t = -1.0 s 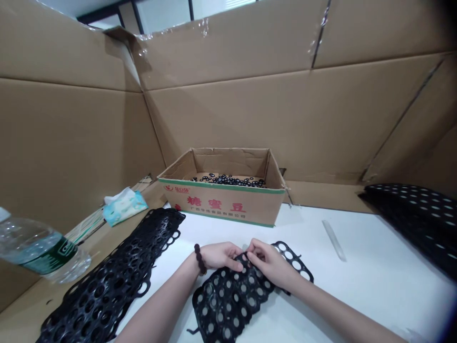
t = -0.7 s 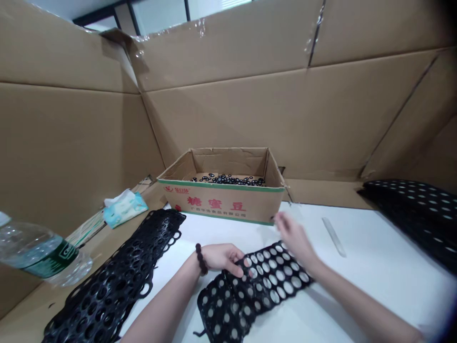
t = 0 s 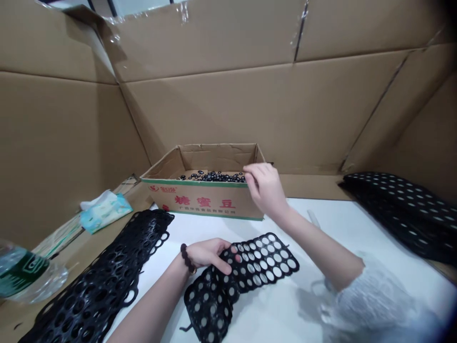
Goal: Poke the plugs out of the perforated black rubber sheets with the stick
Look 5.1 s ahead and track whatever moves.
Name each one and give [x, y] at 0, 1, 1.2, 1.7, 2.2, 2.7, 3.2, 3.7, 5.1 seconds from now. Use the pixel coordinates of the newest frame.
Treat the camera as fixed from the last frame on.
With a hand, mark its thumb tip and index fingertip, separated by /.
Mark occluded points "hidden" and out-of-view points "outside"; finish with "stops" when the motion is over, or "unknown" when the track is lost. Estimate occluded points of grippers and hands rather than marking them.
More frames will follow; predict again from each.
perforated black rubber sheet: [234, 276] [225, 279] [226, 279] [225, 278] [227, 276] [225, 275] [226, 275] [224, 274] [237, 271]
left hand: [230, 276]/[239, 259] [236, 275]/[235, 270] [238, 270]/[241, 265] [238, 268]/[242, 262] [238, 269]/[244, 264] [239, 268]/[243, 261] [232, 274]/[241, 259] [224, 266]/[236, 247] [236, 267]/[242, 261]
right hand: [245, 182]/[243, 180] [252, 271]/[249, 275] [256, 268]/[252, 268] [244, 264]/[247, 262] [263, 235]/[262, 239] [246, 239]/[247, 245] [242, 170]/[238, 163] [231, 266]/[225, 242] [236, 240]/[235, 247]

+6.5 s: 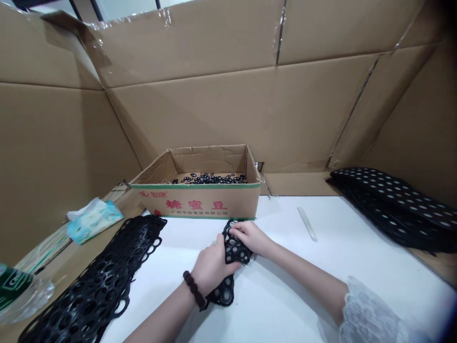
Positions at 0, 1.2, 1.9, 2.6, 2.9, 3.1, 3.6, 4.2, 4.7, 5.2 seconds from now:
perforated black rubber sheet: [232, 257] [229, 253] [226, 255] [226, 238] [226, 248] [224, 248] [225, 252] [226, 255] [237, 240] [228, 239]
left hand: [237, 264]/[227, 246] [219, 233]/[217, 246] [219, 230]/[220, 242] [223, 237]/[228, 229] [226, 245]/[230, 235] [224, 238]/[231, 232] [225, 234]/[233, 230] [225, 237]/[234, 242] [230, 225]/[239, 234] [214, 224]/[221, 231]
right hand: [230, 230]/[232, 239] [283, 183]/[273, 192] [234, 159]/[234, 171] [230, 237]/[232, 226] [229, 235]/[229, 234] [228, 234]/[226, 233] [226, 237]/[231, 236] [227, 241]/[231, 244] [241, 225]/[238, 227] [304, 184]/[294, 187]

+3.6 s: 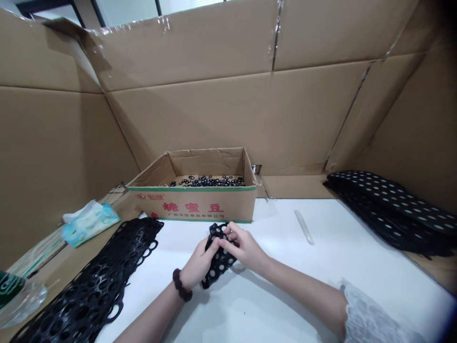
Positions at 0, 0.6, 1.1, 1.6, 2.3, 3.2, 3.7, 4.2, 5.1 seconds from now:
perforated black rubber sheet: [221, 255] [222, 258] [234, 243] [224, 243] [227, 256] [219, 241] [219, 248] [221, 248] [227, 246]
left hand: [221, 237]/[229, 233] [220, 240]/[230, 246] [226, 228]/[235, 237] [211, 227]/[217, 235] [220, 233]/[226, 224] [207, 227]/[212, 224] [205, 227]/[216, 236] [207, 227]/[219, 233] [228, 238]/[230, 232]
right hand: [221, 240]/[226, 239] [222, 244]/[227, 247] [237, 228]/[235, 230] [299, 187]/[289, 190] [218, 234]/[217, 228] [217, 236]/[217, 218] [219, 253]/[217, 228] [221, 254]/[220, 233] [232, 234]/[226, 229]

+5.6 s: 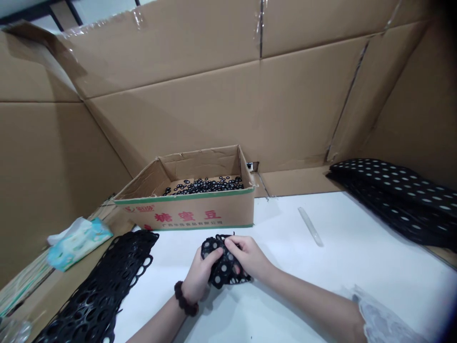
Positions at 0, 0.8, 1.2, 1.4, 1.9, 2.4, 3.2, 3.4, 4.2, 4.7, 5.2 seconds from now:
perforated black rubber sheet: [226, 262] [228, 261] [228, 279] [228, 278] [232, 276] [229, 269] [229, 259] [235, 262] [235, 257] [235, 259] [234, 268]
left hand: [222, 248]/[225, 247] [214, 244]/[219, 239] [220, 251]/[230, 251] [218, 250]/[229, 251] [218, 252]/[230, 254] [208, 247]/[219, 246] [229, 260]/[233, 254] [230, 256]/[238, 257] [231, 259]/[235, 252] [230, 260]/[228, 259] [223, 253]/[227, 263]
right hand: [227, 240]/[229, 256] [241, 222]/[234, 223] [220, 258]/[227, 251] [224, 247]/[223, 248] [272, 190]/[262, 194] [210, 176]/[220, 164] [233, 255]/[231, 253] [236, 240]/[239, 255] [245, 231]/[239, 236] [242, 234]/[240, 241] [235, 231]/[233, 240]

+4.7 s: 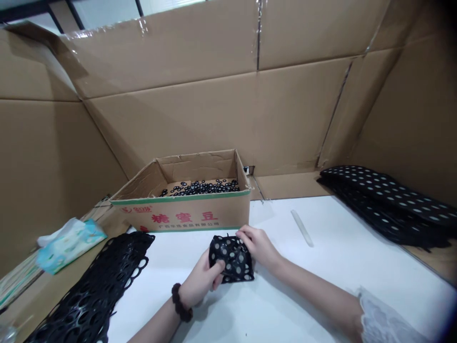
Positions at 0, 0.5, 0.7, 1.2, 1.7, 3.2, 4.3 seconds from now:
perforated black rubber sheet: [231, 258] [230, 266] [228, 272] [233, 267] [232, 270] [234, 262] [221, 263]
left hand: [227, 259]/[225, 258] [220, 252]/[224, 263] [221, 251]/[227, 249] [225, 252]/[230, 247] [213, 250]/[222, 256] [217, 255]/[224, 259] [217, 252]/[220, 242]
right hand: [238, 234]/[236, 242] [232, 231]/[229, 240] [226, 240]/[226, 255] [231, 229]/[237, 244] [223, 156]/[229, 174] [236, 224]/[234, 234] [221, 252]/[224, 255]

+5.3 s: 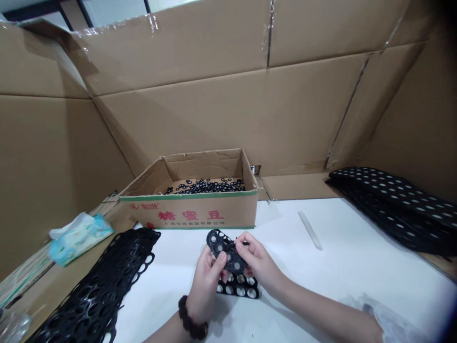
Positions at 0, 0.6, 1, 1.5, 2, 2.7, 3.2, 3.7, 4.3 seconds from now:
left hand: [226, 253]/[226, 252] [223, 247]/[224, 241] [223, 248]/[228, 252] [233, 262]/[228, 250] [228, 260]/[230, 263] [227, 258]/[234, 252] [226, 255]/[233, 250] [226, 255]/[233, 256] [217, 253]/[220, 256]
right hand: [237, 241]/[240, 250] [252, 233]/[249, 241] [221, 265]/[235, 263] [234, 249]/[229, 252] [228, 259]/[224, 255] [230, 252]/[229, 254] [231, 260]/[224, 253] [230, 259]/[227, 253] [247, 226]/[241, 230]

